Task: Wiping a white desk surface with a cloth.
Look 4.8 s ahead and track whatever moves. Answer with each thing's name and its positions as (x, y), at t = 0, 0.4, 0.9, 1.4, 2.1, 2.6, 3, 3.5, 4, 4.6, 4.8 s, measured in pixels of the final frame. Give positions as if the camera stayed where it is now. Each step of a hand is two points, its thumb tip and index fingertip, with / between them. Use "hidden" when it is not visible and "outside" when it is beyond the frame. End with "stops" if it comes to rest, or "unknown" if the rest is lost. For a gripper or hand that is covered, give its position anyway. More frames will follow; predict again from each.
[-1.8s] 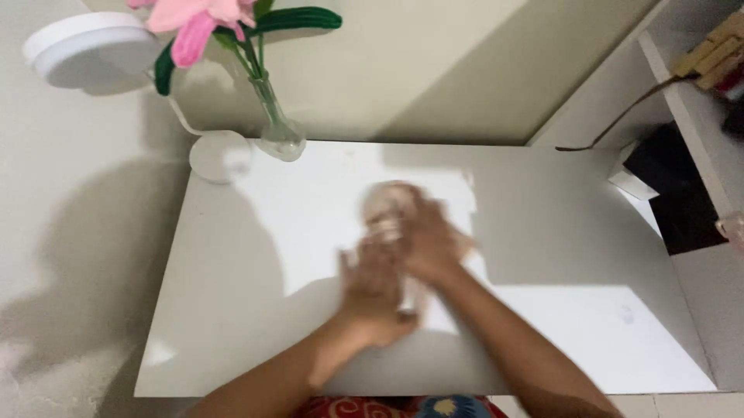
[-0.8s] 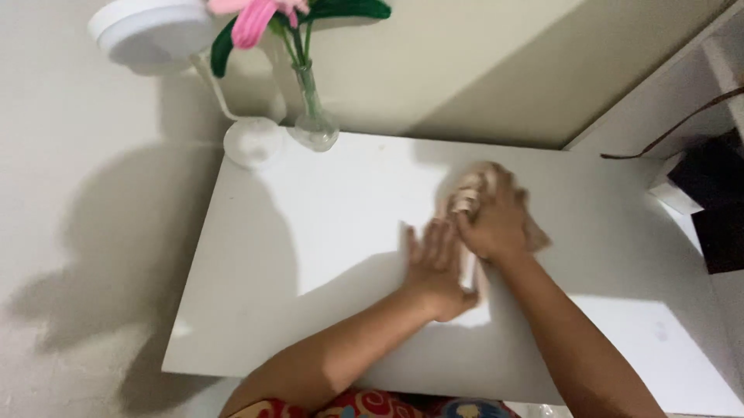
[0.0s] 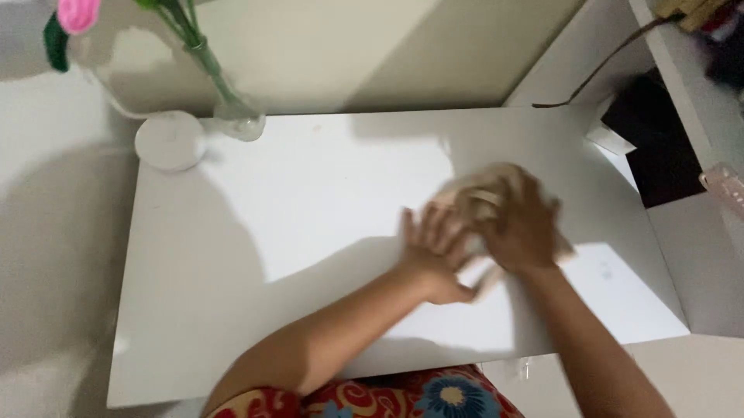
beige cloth: (493, 218) (362, 276) (558, 241) (336, 188) (330, 193) (346, 167) (243, 235) (303, 205) (494, 201) (545, 194) (458, 157)
left hand: (483, 292)/(477, 245) (356, 369)/(341, 282) (520, 329)/(533, 247) (376, 284)/(329, 201) (376, 274)/(323, 207) (380, 265)/(332, 186) (283, 326)/(235, 260) (340, 293)/(300, 206) (476, 294)/(470, 215) (540, 272)/(529, 195) (458, 244)/(428, 168)
right hand: (472, 219)/(487, 184) (343, 288)/(341, 241) (543, 238)/(575, 205) (318, 192)/(333, 157) (311, 201)/(302, 164) (325, 166)/(338, 126) (225, 248)/(218, 204) (284, 217)/(273, 182) (473, 191)/(497, 154) (526, 174)/(558, 151) (432, 150)/(451, 114)

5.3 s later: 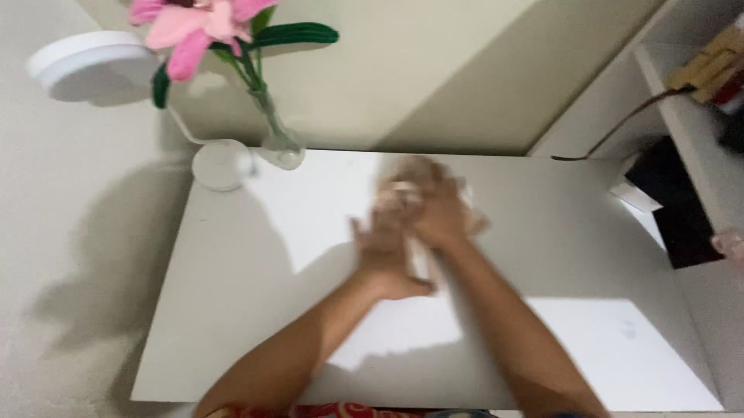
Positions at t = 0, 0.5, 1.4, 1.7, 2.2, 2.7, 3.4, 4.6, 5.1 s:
beige cloth: (418, 207) (349, 184) (388, 195) (427, 281) (440, 234) (379, 204) (387, 295) (440, 203) (429, 198)
left hand: (432, 293)/(404, 209) (376, 266)/(337, 205) (392, 275)/(371, 194) (401, 375)/(398, 276) (426, 317)/(413, 231) (373, 218)/(359, 190) (365, 322)/(359, 282) (430, 232)/(411, 189) (410, 219)/(403, 178)
right hand: (397, 207)/(401, 177) (331, 186)/(342, 159) (377, 196)/(390, 166) (407, 268)/(419, 228) (418, 229)/(434, 200) (373, 219)/(386, 183) (372, 330)/(377, 270) (428, 219)/(440, 183) (414, 221)/(425, 181)

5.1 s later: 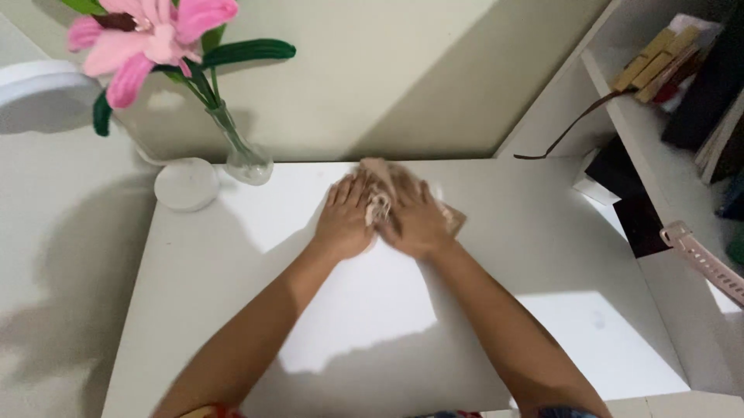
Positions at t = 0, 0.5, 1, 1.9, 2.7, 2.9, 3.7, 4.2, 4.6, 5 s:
beige cloth: (391, 200) (381, 192) (360, 193) (362, 206) (304, 267) (431, 216) (598, 238) (560, 238) (363, 228) (343, 189)
left hand: (373, 222)/(365, 181) (376, 218)/(359, 185) (363, 230)/(351, 197) (356, 245)/(347, 209) (322, 324)/(293, 286) (416, 241)/(417, 203) (557, 261)/(576, 239) (528, 263)/(528, 243) (341, 267)/(343, 224) (337, 235)/(322, 195)
right hand: (375, 224)/(384, 183) (359, 207)/(371, 172) (340, 207)/(351, 170) (350, 222)/(349, 183) (292, 300)/(273, 262) (417, 227)/(429, 185) (580, 241)/(594, 210) (543, 235)/(557, 215) (356, 247)/(365, 208) (331, 204)/(341, 167)

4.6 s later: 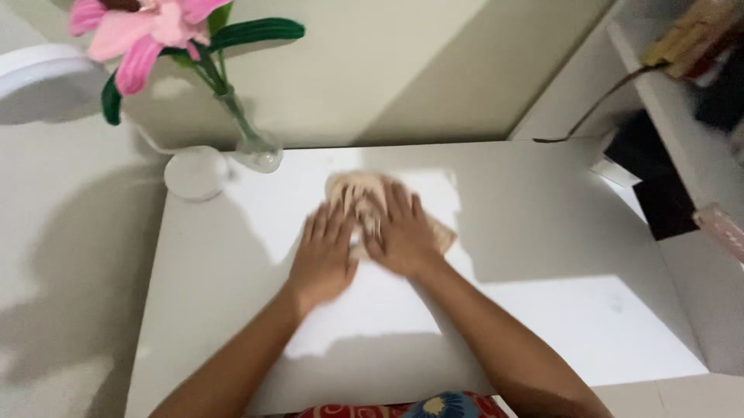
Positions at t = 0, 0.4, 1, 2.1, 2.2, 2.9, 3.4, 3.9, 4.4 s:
beige cloth: (377, 215) (355, 177) (337, 197) (266, 262) (283, 304) (424, 180) (426, 178) (390, 177) (470, 188)
left hand: (356, 255)/(356, 212) (351, 223)/(334, 184) (328, 236)/(311, 199) (264, 314)/(239, 272) (282, 351)/(253, 313) (395, 221)/(392, 181) (414, 190)/(418, 163) (388, 208)/(373, 173) (461, 218)/(450, 180)
right hand: (370, 234)/(378, 195) (343, 192)/(351, 155) (326, 209)/(333, 172) (263, 300)/(241, 255) (287, 345)/(230, 301) (405, 193)/(417, 149) (420, 194)/(426, 153) (380, 190)/(380, 149) (454, 202)/(458, 156)

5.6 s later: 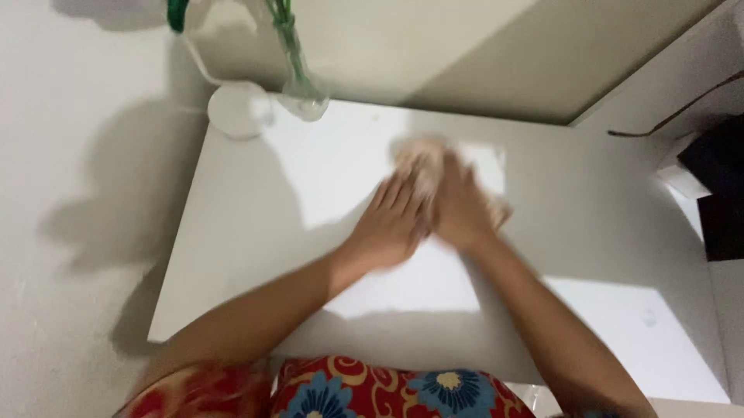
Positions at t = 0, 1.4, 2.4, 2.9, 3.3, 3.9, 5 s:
beige cloth: (439, 183) (410, 163) (582, 167) (608, 195) (586, 172) (395, 146) (363, 165)
left hand: (428, 221)/(424, 190) (396, 199)/(389, 170) (557, 193)/(560, 157) (581, 214)/(590, 176) (556, 191)/(559, 157) (386, 173)/(383, 138) (360, 197)/(347, 162)
right hand: (419, 204)/(432, 157) (393, 186)/(402, 149) (564, 173)/(586, 140) (592, 199)/(625, 165) (561, 168)/(597, 141) (383, 163)/(390, 118) (361, 181)/(359, 143)

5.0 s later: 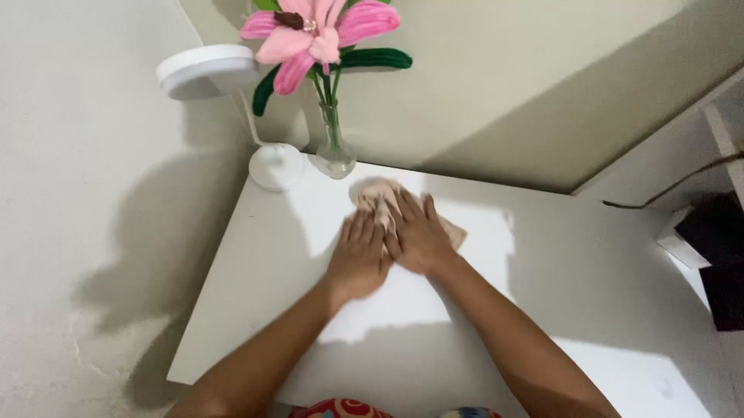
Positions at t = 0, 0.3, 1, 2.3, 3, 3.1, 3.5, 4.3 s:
beige cloth: (393, 218) (397, 225) (303, 229) (548, 221) (624, 271) (652, 326) (619, 260) (480, 321)
left hand: (387, 246)/(379, 213) (388, 250)/(380, 221) (310, 268)/(289, 241) (527, 240)/(529, 225) (590, 280)/(591, 283) (601, 335)/(614, 318) (594, 273)/(602, 244) (469, 361)/(468, 319)
right hand: (389, 232)/(391, 198) (390, 235)/(391, 201) (301, 255)/(292, 217) (518, 231)/(543, 197) (609, 272)/(627, 234) (625, 314)/(645, 282) (596, 259)/(627, 234) (471, 358)/(488, 309)

